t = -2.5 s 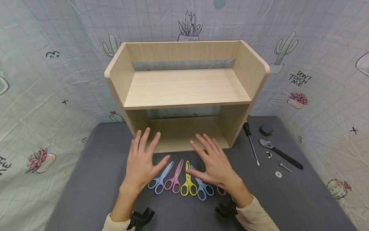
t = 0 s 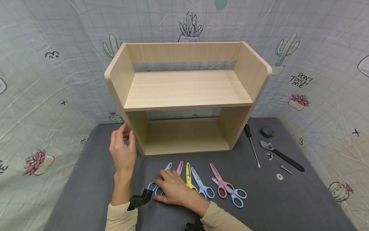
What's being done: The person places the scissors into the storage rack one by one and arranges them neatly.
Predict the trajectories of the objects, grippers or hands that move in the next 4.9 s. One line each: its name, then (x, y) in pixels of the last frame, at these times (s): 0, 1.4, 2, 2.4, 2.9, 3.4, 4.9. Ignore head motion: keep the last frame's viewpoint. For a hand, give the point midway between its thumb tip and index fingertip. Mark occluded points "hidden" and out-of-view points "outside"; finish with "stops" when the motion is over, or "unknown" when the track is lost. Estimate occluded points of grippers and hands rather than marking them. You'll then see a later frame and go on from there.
light blue scissors: (162, 178) (149, 176) (153, 178) (154, 179) (155, 179) (153, 180) (157, 158)
right hand: (152, 191) (152, 186) (157, 189) (156, 184) (158, 186) (155, 186) (163, 171)

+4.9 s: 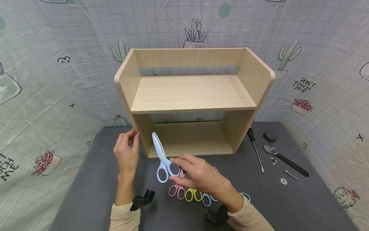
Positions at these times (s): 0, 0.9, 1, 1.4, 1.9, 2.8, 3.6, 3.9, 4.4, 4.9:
light blue scissors: (163, 158) (156, 107) (154, 104) (148, 95) (145, 95) (143, 99) stops
right hand: (168, 171) (159, 117) (157, 113) (150, 103) (147, 103) (143, 106) (147, 105) (154, 115) (161, 137) (167, 156)

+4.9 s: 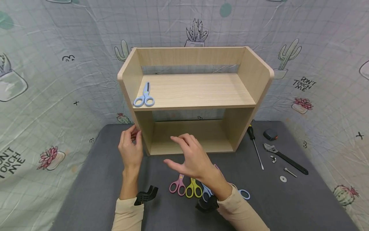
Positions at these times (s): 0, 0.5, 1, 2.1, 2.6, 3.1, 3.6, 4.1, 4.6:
right hand: (167, 151) (171, 169) (174, 182) (177, 186) (182, 187) (183, 188) (179, 185) stops

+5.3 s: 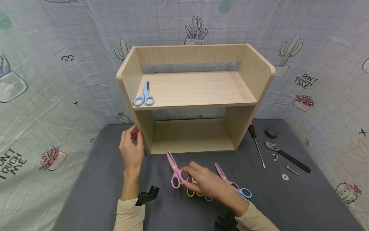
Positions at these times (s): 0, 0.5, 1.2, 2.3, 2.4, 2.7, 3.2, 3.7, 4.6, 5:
pink scissors: (176, 170) (173, 164) (166, 144) (162, 93) stops
right hand: (179, 179) (177, 175) (172, 156) (166, 103) (166, 102) (167, 100) stops

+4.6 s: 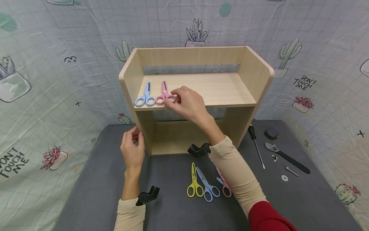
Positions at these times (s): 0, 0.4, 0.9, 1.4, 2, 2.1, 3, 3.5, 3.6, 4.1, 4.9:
right hand: (167, 98) (169, 98) (174, 113) (179, 137) (181, 156) (182, 159) (188, 177) (189, 185) (189, 187) (190, 191) (193, 189)

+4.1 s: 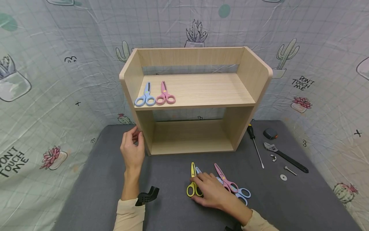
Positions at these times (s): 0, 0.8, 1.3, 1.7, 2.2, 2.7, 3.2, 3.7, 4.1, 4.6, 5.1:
yellow scissors: (194, 180) (192, 181) (191, 180) (191, 180) (189, 179) (186, 176) (184, 171) (182, 165) (182, 160) (182, 145) (184, 118)
right hand: (190, 190) (193, 188) (193, 185) (191, 187) (190, 187) (188, 184) (186, 181) (185, 178) (186, 173) (186, 159) (187, 130)

